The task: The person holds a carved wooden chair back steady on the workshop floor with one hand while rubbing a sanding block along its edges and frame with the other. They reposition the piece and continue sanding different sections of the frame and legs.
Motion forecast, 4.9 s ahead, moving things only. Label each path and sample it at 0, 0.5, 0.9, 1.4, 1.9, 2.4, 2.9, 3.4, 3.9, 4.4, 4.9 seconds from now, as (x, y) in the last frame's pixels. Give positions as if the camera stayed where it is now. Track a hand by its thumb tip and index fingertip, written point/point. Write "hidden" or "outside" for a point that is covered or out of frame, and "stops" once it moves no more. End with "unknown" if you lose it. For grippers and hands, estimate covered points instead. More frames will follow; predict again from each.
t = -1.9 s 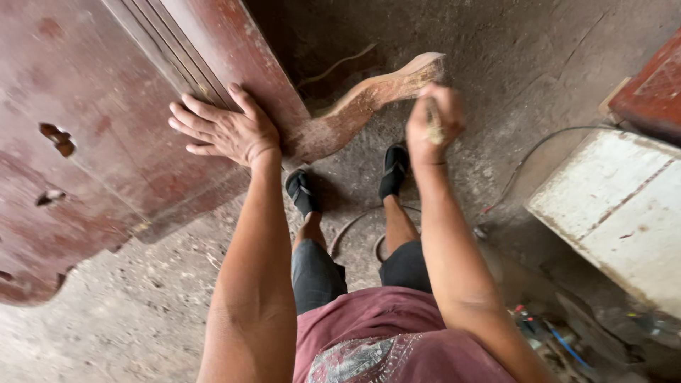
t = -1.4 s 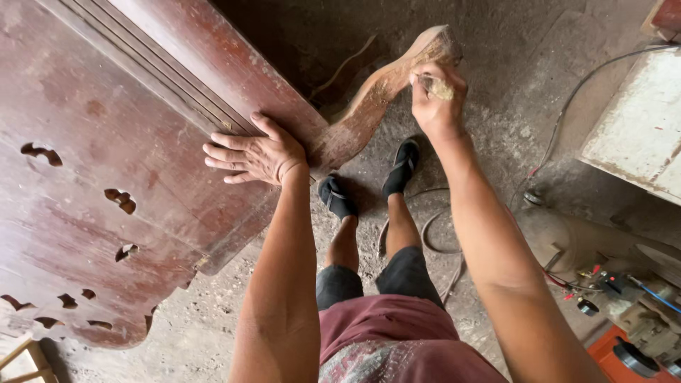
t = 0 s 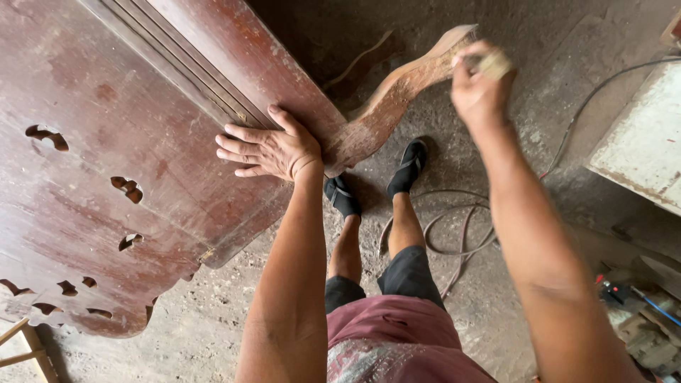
wooden-handled metal scraper: (482, 65) (481, 67) (444, 105) (511, 47) (436, 71) (491, 51) (476, 144) outside outside outside outside
left hand: (271, 104)/(219, 127) (270, 103)/(218, 126) (266, 102)/(214, 126) (268, 103)/(218, 125) (269, 103)/(218, 125) (271, 104)/(222, 127) (279, 94)/(224, 104) outside outside outside outside
right hand: (465, 54)/(463, 51) (478, 38)/(475, 50) (448, 68)/(447, 74) (485, 38)/(479, 42) (409, 71)/(408, 72) (474, 40)/(468, 46) (441, 135)/(438, 133) outside outside outside outside

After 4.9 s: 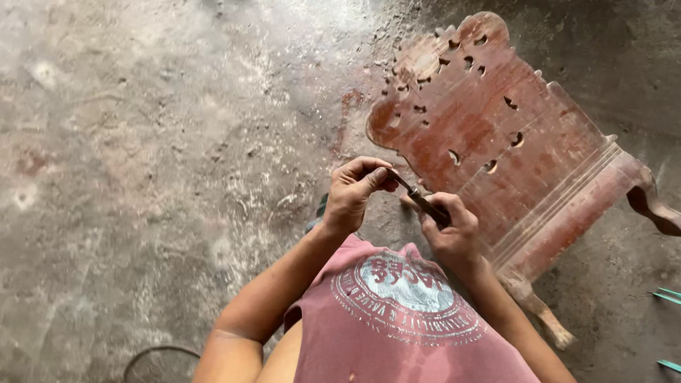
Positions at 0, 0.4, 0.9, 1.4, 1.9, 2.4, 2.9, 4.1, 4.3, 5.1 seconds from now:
wooden-handled metal scraper: (419, 199) (405, 142) (444, 178) (495, 239) (499, 284) (500, 334) outside (557, 375) (538, 353) outside
left hand: (381, 171)/(386, 166) (374, 126)/(385, 118) (422, 140)/(431, 147) (484, 210)/(488, 201) (480, 241)/(475, 243) (487, 300)/(482, 303) (528, 269)/(534, 237) (520, 267)/(529, 235) (522, 267)/(531, 236) (526, 268)/(536, 236)
right hand: (423, 212)/(430, 199) (416, 162)/(420, 152) (445, 198)/(455, 192) (494, 265)/(502, 252) (498, 302)/(524, 290) (499, 316)/(499, 312) (559, 367)/(562, 371) (544, 352)/(548, 354) (544, 346)/(547, 347) (558, 363)/(562, 367)

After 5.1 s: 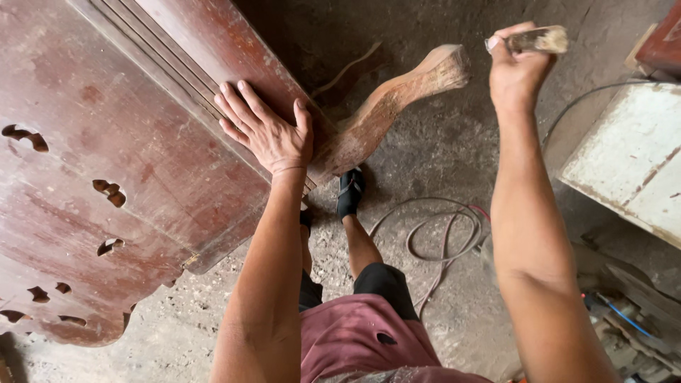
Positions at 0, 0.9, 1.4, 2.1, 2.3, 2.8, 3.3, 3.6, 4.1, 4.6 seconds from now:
wooden-handled metal scraper: (526, 40) (499, 66) (498, 57) (541, 53) (526, 49) (506, 52) (500, 78) (503, 58) (507, 83) (513, 86)
right hand: (482, 40)/(490, 39) (463, 53)/(467, 56) (466, 63)/(468, 64) (510, 52)/(530, 41) (509, 38)/(520, 38) (498, 37)/(510, 37) (515, 60)/(512, 73) (518, 48)/(519, 60) (517, 62)/(519, 72) (501, 60)/(505, 70)

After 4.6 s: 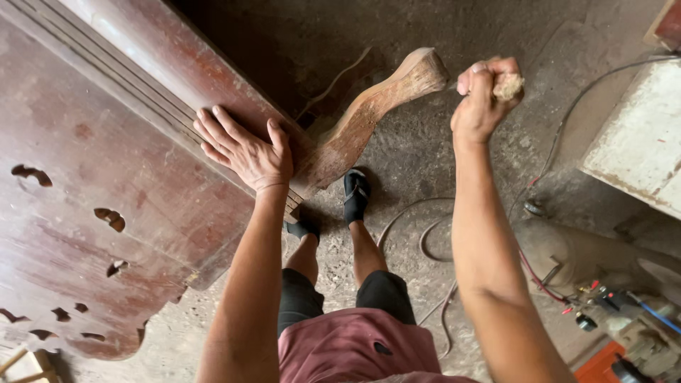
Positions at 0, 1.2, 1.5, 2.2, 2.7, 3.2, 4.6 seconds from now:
wooden-handled metal scraper: (496, 85) (492, 55) (497, 60) (468, 105) (416, 122) (385, 132) (359, 162)
left hand: (274, 112)/(206, 99) (275, 113)/(206, 99) (275, 113)/(207, 101) (270, 109)/(205, 97) (254, 180)/(256, 195) (282, 353)/(280, 307) (194, 180)/(142, 159)
right hand: (480, 60)/(486, 70) (505, 45)/(511, 60) (500, 47)/(502, 60) (452, 91)/(476, 87) (396, 120)/(408, 116) (360, 128)/(376, 120) (322, 157)/(320, 160)

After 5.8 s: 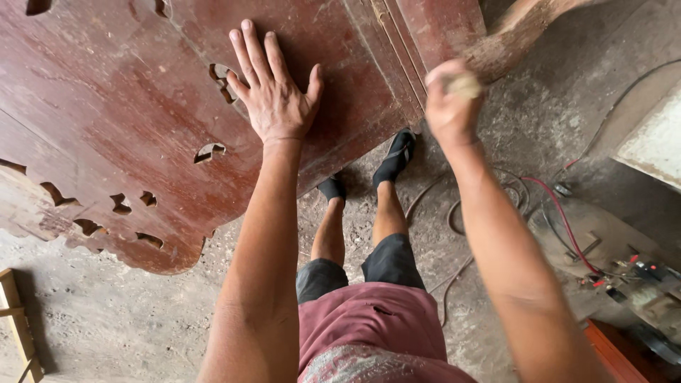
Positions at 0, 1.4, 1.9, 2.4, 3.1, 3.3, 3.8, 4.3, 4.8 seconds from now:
wooden-handled metal scraper: (460, 84) (485, 64) (473, 72) (482, 75) (448, 100) (518, 65) (481, 73) (485, 68) (504, 59)
right hand: (445, 66)/(441, 70) (444, 60)/(449, 63) (448, 66)/(443, 71) (455, 66)/(453, 71) (448, 75)/(450, 75) (470, 61)/(470, 60) (447, 66)/(445, 71) (472, 60)/(486, 51) (477, 57)/(483, 55)

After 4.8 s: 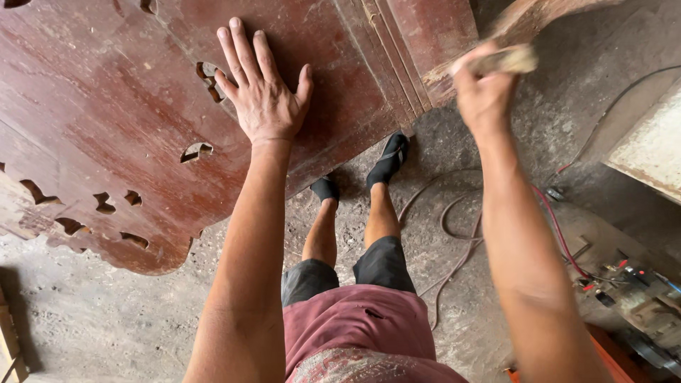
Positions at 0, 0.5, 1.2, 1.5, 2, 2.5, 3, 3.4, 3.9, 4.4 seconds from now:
wooden-handled metal scraper: (497, 63) (517, 48) (480, 71) (469, 80) (445, 103) (467, 101) (483, 86) (466, 90) (461, 78) (461, 99)
right hand: (470, 60)/(476, 58) (477, 45)/(482, 44) (454, 68)/(458, 74) (447, 76)/(452, 87) (440, 80)/(445, 81) (464, 70)/(466, 73) (442, 81)/(446, 83) (440, 82)/(440, 88) (428, 79)/(434, 85) (444, 82)/(444, 87)

